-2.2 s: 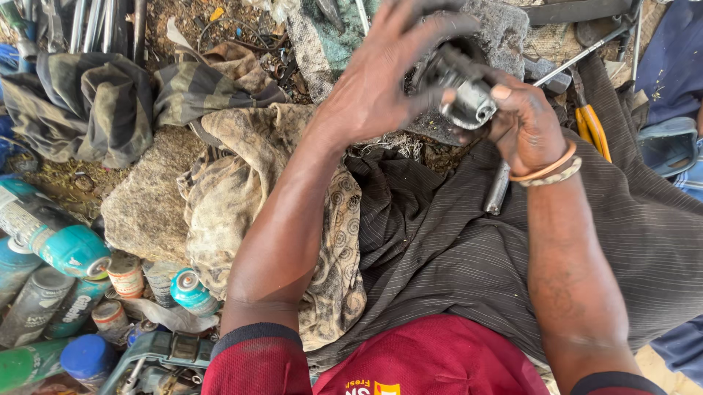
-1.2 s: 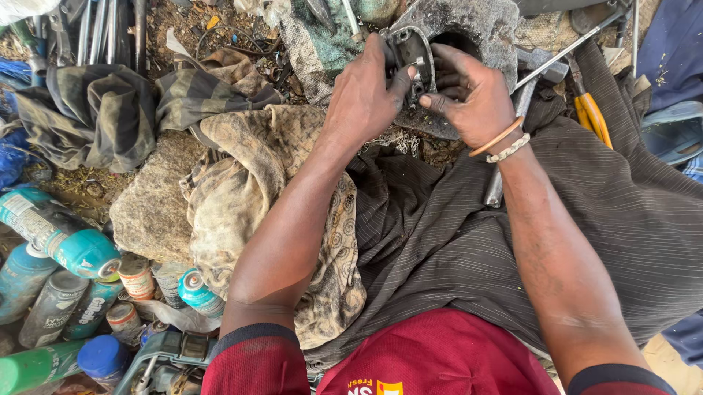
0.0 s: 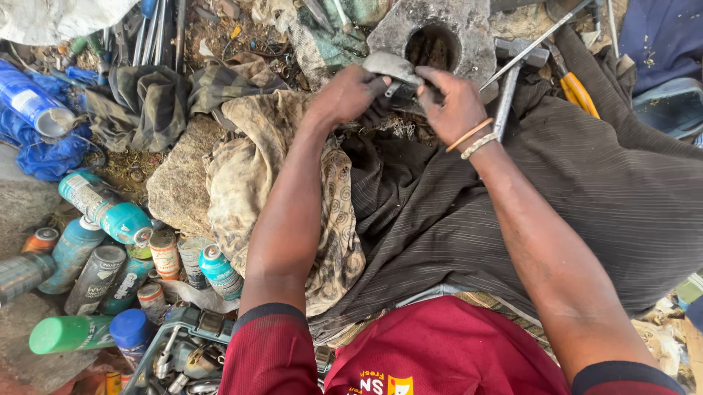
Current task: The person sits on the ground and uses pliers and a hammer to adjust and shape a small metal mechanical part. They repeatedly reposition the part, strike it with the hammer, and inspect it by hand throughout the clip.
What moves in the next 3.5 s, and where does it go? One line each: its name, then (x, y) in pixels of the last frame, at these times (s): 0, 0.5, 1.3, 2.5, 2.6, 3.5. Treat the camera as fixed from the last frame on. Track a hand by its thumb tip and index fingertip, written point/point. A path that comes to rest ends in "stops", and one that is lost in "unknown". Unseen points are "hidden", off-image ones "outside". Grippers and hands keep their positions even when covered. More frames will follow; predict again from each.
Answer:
small grey metal mechanical part: (392, 77) (378, 90) (373, 97) stops
dark camouflage cloth: (165, 101) (165, 101) (224, 55) outside (1, 212) (75, 164)
beige patterned rag: (283, 195) (283, 195) (303, 165) (274, 191) (276, 196) (270, 195)
left hand: (384, 79)/(381, 97) (365, 85)/(352, 86) (211, 38)/(225, 49) outside outside outside/(17, 87)
right hand: (427, 97)/(427, 79) (441, 96)/(452, 63) (492, 35)/(426, 37) (367, 148)/(383, 156) (380, 162)/(395, 162) (418, 205)/(418, 187)

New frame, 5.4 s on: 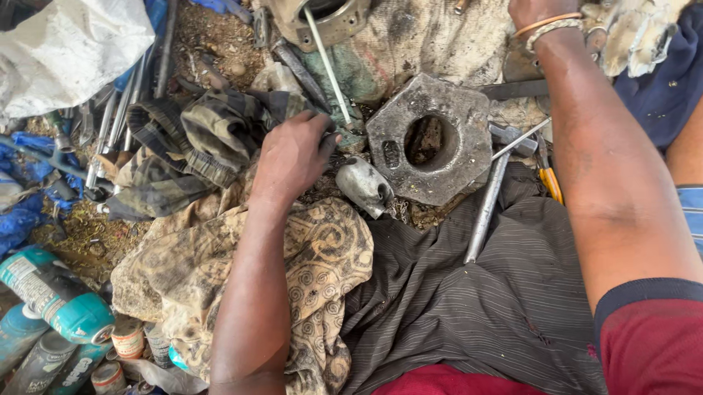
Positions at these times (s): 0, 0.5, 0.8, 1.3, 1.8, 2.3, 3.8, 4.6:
small grey metal mechanical part: (364, 187) (364, 187) (364, 187) (364, 187) (372, 180) (400, 178) (397, 169) (387, 158)
dark camouflage cloth: (203, 148) (192, 149) (188, 151) (189, 163) (221, 169) stops
thin metal pin: hidden hidden hidden hidden hidden (438, 170) (416, 173) (435, 153)
left hand: (338, 137)/(326, 127) (339, 138)/(322, 128) (342, 142)/(327, 132) (335, 142)/(327, 135) (351, 212)/(370, 149) (401, 192)/(386, 171) (383, 177)/(387, 160) (373, 160)/(367, 146)

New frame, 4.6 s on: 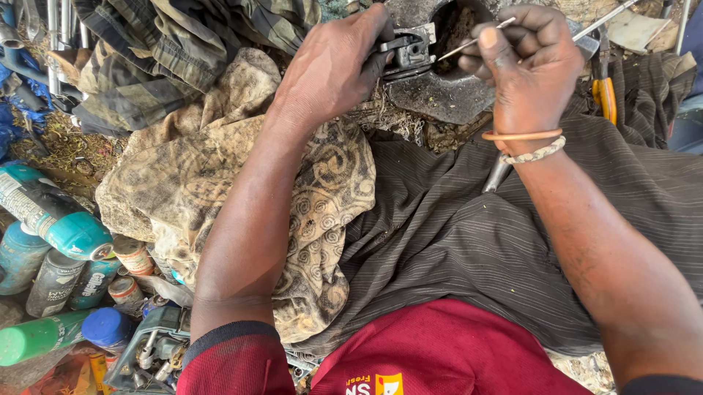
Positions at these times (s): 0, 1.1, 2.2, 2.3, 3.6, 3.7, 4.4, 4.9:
small grey metal mechanical part: (406, 53) (406, 51) (431, 58) (435, 55) (416, 78) (413, 78) (456, 67) (427, 84)
yellow-handled pliers: (604, 92) (604, 92) (604, 92) (604, 92) (604, 92) (604, 92) (604, 92) (625, 100)
thin metal pin: (475, 39) (431, 27) (438, 38) (445, 35) (451, 20) (447, 21) (491, 37) (470, 26)
left hand: (388, 51)/(380, 28) (367, 61)/(376, 20) (409, 72)/(424, 20) (412, 70)/(430, 15) (404, 73)/(453, 34) (400, 75)/(445, 36) (438, 92)/(473, 52) (414, 73)/(455, 45)
right hand: (490, 28)/(505, 18) (446, 18)/(457, 12) (470, 22)/(470, 4) (471, 23)/(472, 2) (618, 24)/outside (629, 14)/outside (267, 42)/(268, 35) (602, 88)/(633, 69)

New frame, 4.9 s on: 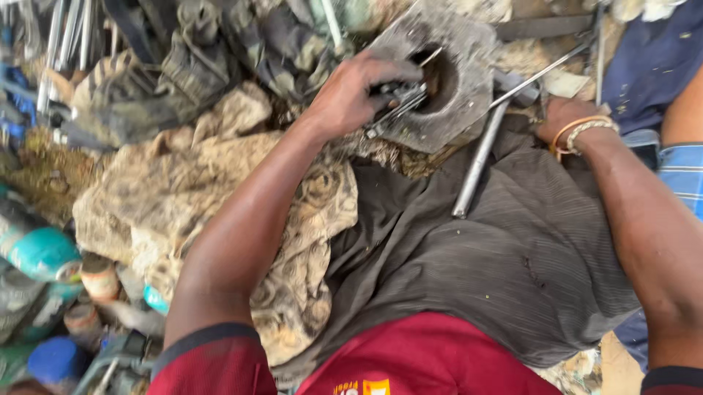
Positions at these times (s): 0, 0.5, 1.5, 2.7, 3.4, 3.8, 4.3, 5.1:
yellow-handled pliers: (552, 129) (610, 106) (557, 78) (518, 40) (467, 79) (480, 66) (581, 36) (451, 90)
thin metal pin: (428, 59) (425, 55) (424, 58) (429, 60) (419, 55) (424, 59) (421, 66) (417, 81)
left hand: (386, 96)/(418, 73) (392, 99)/(417, 71) (390, 102)/(415, 76) (397, 101)/(417, 79) (388, 94)/(412, 44) (385, 94)/(415, 53) (369, 99)/(410, 63) (384, 98)/(408, 65)
right hand: (534, 121)/(555, 108) (600, 99)/(608, 90) (615, 94)/(499, 41) (491, 73)/(512, 24) (473, 92)/(484, 52) (497, 82)/(496, 30) (534, 54)/(587, 11) (494, 78)/(514, 31)

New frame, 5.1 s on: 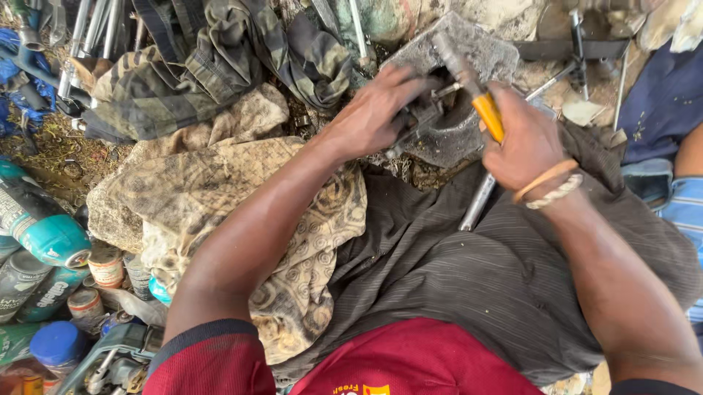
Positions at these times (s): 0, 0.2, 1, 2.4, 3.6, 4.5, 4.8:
small grey metal mechanical part: (417, 114) (427, 108) (439, 112) (437, 118) stops
yellow-handled pliers: (483, 106) (604, 61) (517, 87) (540, 110) (495, 128) (582, 115) (613, 109)
thin metal pin: (445, 91) (458, 77) (459, 94) (464, 99) hidden (466, 94) (464, 96)
left hand: (409, 105)/(438, 74) (387, 109)/(438, 76) (448, 113)/(450, 88) (422, 98)/(440, 92) (425, 104)/(438, 95) (429, 108)/(435, 101) (424, 112)/(430, 103)
right hand: (526, 98)/(553, 52) (548, 83)/(574, 50) (485, 85)/(507, 51) (517, 120)/(559, 86) (513, 142)/(534, 117) (516, 134)/(538, 111) (529, 111)/(561, 90)

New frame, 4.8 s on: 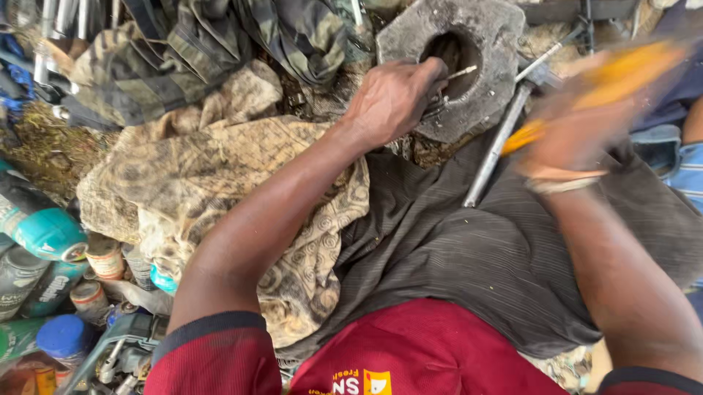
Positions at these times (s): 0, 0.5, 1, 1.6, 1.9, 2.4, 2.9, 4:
yellow-handled pliers: (615, 82) (556, 91) (495, 109) (550, 101) (563, 101) (572, 87) (473, 118) (488, 73)
thin metal pin: (459, 74) (457, 85) (462, 75) (458, 72) (457, 74) (448, 86) hidden hidden
left hand: (418, 92)/(424, 83) (411, 91)/(427, 81) (413, 94)/(432, 79) (417, 93)/(428, 81) (409, 91)/(430, 77) (417, 85)/(424, 77) (420, 98)/(425, 79) (439, 72)/(429, 57)
right hand: (527, 88)/(561, 64) (526, 102)/(553, 82) (507, 110)/(531, 81) (518, 121)/(539, 83) (487, 139)/(501, 105) (501, 125)/(511, 104) (482, 136)/(497, 108) (449, 76)/(474, 68)

